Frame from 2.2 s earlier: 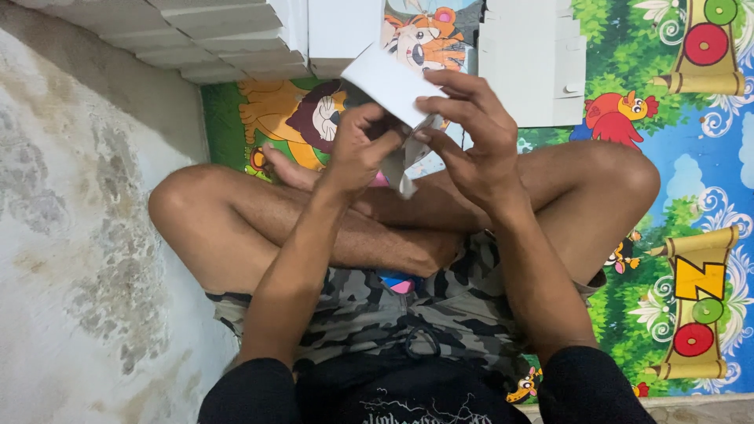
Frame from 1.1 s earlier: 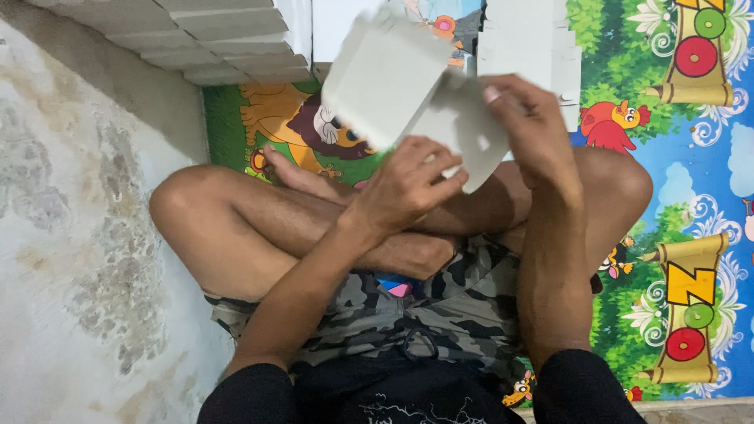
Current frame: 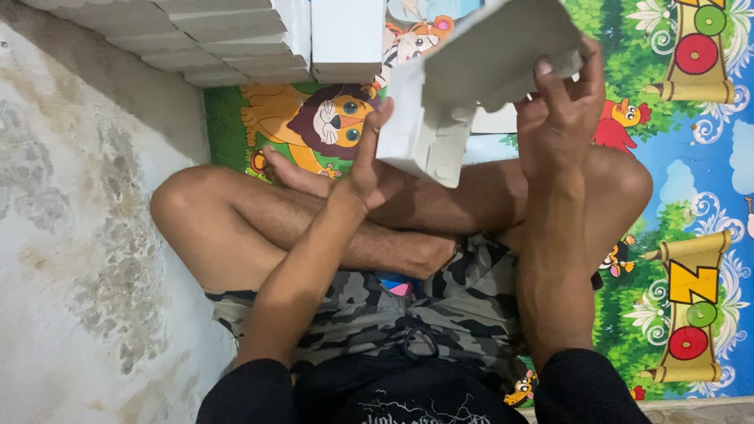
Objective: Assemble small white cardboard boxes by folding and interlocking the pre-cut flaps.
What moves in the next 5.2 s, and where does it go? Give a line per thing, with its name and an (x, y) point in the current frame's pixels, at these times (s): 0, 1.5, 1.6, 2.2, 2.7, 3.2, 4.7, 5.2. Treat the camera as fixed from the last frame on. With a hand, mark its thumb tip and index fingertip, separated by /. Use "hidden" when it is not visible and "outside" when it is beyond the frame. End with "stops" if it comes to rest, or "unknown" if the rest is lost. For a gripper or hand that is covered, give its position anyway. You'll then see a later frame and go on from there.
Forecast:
small white cardboard box: (459, 92) (413, 131) (413, 131) (413, 132) (393, 124) (383, 111) (378, 77) (391, 71)
left hand: (386, 103)/(438, 100) (414, 132)/(406, 76) (413, 134)/(406, 79) (397, 120)/(401, 96) (357, 97)/(394, 87) (346, 93)/(393, 81) (350, 92)/(353, 71) (370, 93)/(376, 83)
right hand: (540, 62)/(557, 41) (429, 110)/(421, 67) (428, 112)/(420, 76) (437, 94)/(436, 98) (436, 137)/(414, 94) (401, 141)/(392, 111) (382, 125)/(428, 65) (396, 116)/(441, 56)

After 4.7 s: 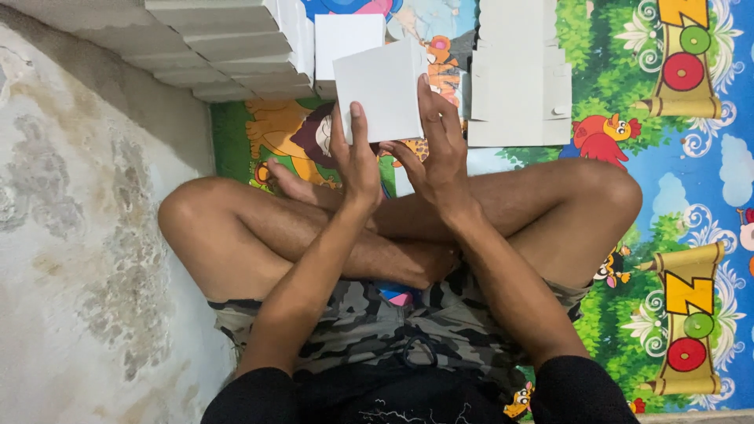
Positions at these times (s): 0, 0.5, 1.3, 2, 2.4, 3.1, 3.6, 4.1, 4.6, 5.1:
small white cardboard box: (379, 94) (392, 89) (394, 89) (395, 90) (397, 88) (398, 80) (399, 37) (342, 43) (348, 35) (348, 35)
left hand: (352, 108)/(356, 88) (372, 109)/(377, 99) (367, 118)/(348, 81) (381, 107)/(355, 75) (380, 120)/(359, 84) (382, 120)/(352, 77) (418, 140)/(406, 113) (421, 177)/(416, 180) (430, 180)/(429, 163) (431, 185)/(429, 168)
right hand: (383, 139)/(426, 83) (396, 131)/(438, 75) (438, 115)/(436, 77) (406, 130)/(416, 83) (425, 119)/(433, 81) (422, 112)/(436, 75) (432, 50)/(428, 35) (368, 65)/(383, 54) (464, 55)/(475, 63) (489, 91)/(497, 82)

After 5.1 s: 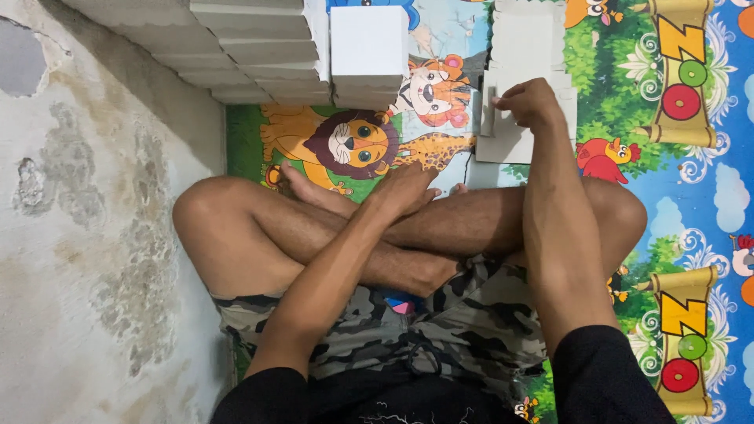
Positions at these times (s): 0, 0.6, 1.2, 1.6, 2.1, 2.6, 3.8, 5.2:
white pre-cut cardboard box blank: (528, 78) (533, 69) (584, 55) (520, 64) (450, 119) (451, 157) (438, 180) (440, 178)
left hand: (437, 194)/(435, 179) (437, 194)/(432, 180) (443, 185)/(443, 168) (441, 132)/(432, 93) (415, 124)/(410, 114) (420, 137)/(423, 132) (416, 115)/(423, 98) (409, 102)/(394, 70)
right hand: (497, 108)/(505, 100) (516, 93)/(543, 91) (605, 39)/(623, 33) (539, 46)/(545, 67) (396, 181)/(401, 151) (486, 99)/(499, 70) (470, 110)/(464, 109) (459, 116)/(455, 128)

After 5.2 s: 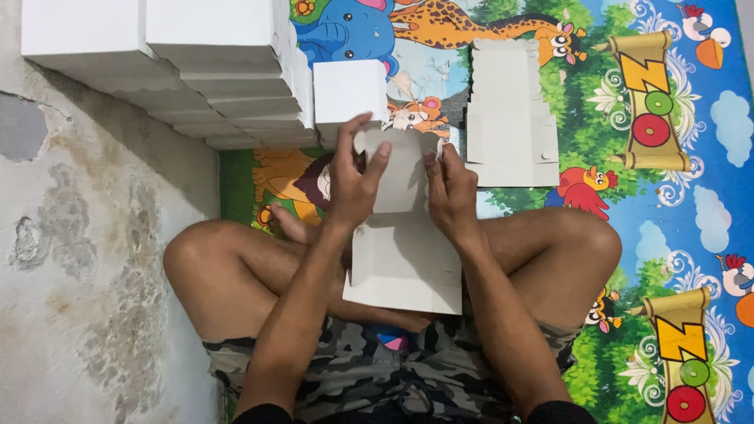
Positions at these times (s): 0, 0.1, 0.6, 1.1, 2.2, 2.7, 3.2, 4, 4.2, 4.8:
white pre-cut cardboard box blank: (404, 220) (406, 222) (411, 233) (407, 230) (405, 243) (414, 227) stops
left hand: (382, 146)/(369, 117) (388, 154)/(386, 130) (381, 169)/(397, 157) (385, 156)/(395, 141) (400, 157)/(400, 170) (412, 164)/(413, 161) (415, 170)/(417, 162) (412, 172)/(410, 170) stops
right hand: (432, 155)/(431, 165) (421, 157)/(435, 148) (438, 163)/(427, 148) (441, 159)/(428, 150) (416, 176)/(412, 170) (431, 160)/(431, 155) (427, 164)/(426, 160) (425, 164)/(424, 162) (425, 165)/(424, 164) (421, 167)/(419, 167)

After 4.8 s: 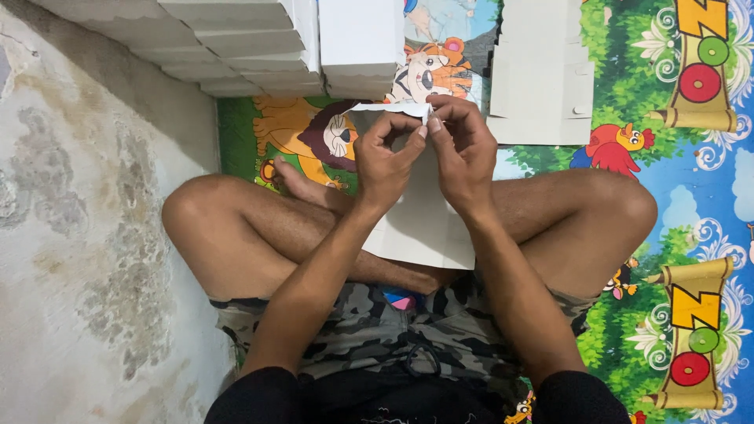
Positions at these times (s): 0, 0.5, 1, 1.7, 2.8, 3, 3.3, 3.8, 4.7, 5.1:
white pre-cut cardboard box blank: (421, 192) (420, 190) (419, 190) (417, 192) (411, 197) (412, 196) (434, 175) (434, 179) (429, 186) (426, 210)
left hand: (425, 128)/(422, 127) (418, 122)/(419, 115) (422, 124)/(422, 116) (421, 124)/(425, 119) (418, 126)/(423, 124) (417, 123)/(420, 124) (406, 109)/(376, 76) (409, 121)/(417, 102) (397, 113)/(398, 94) (423, 130)/(437, 112)
right hand: (436, 120)/(433, 120) (435, 120)/(429, 115) (436, 122)/(430, 117) (430, 128)/(430, 123) (422, 134)/(423, 106) (436, 127)/(431, 102) (502, 98)/(496, 85) (484, 106)/(490, 80) (486, 103)/(507, 76) (436, 122)/(440, 102)

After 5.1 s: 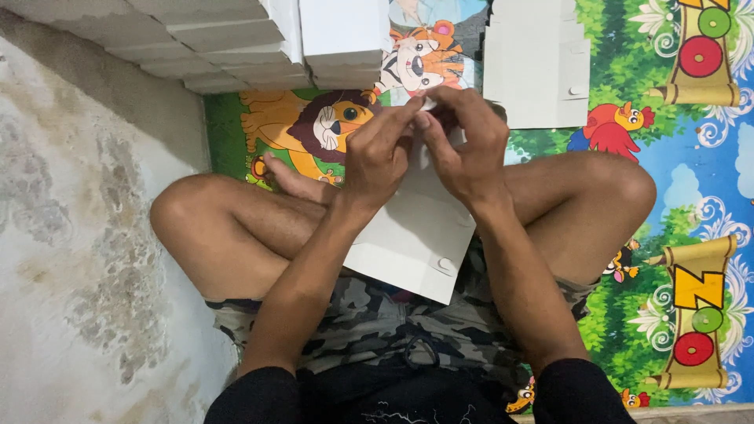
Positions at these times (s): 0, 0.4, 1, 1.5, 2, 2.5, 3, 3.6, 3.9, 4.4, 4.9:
white pre-cut cardboard box blank: (418, 200) (418, 199) (405, 204) (403, 204) (399, 204) (400, 203) (403, 201) (404, 201) (402, 201) (401, 201) (408, 209)
left hand: (412, 118)/(425, 98) (405, 109)/(418, 96) (399, 111)/(397, 105) (406, 111)/(409, 109) (400, 109)/(405, 104) (402, 108)/(405, 103) (408, 112)/(408, 101) (412, 116)/(412, 92) (414, 118)/(414, 95) (409, 109)/(414, 96) (434, 148)/(437, 89)
right hand: (424, 108)/(428, 87) (443, 104)/(458, 91) (416, 112)/(427, 103) (413, 114)/(421, 102) (411, 112)/(414, 99) (412, 114)/(406, 99) (420, 112)/(421, 98) (420, 117)/(424, 107) (422, 115)/(423, 107) (419, 120)/(440, 96) (441, 116)/(458, 92)

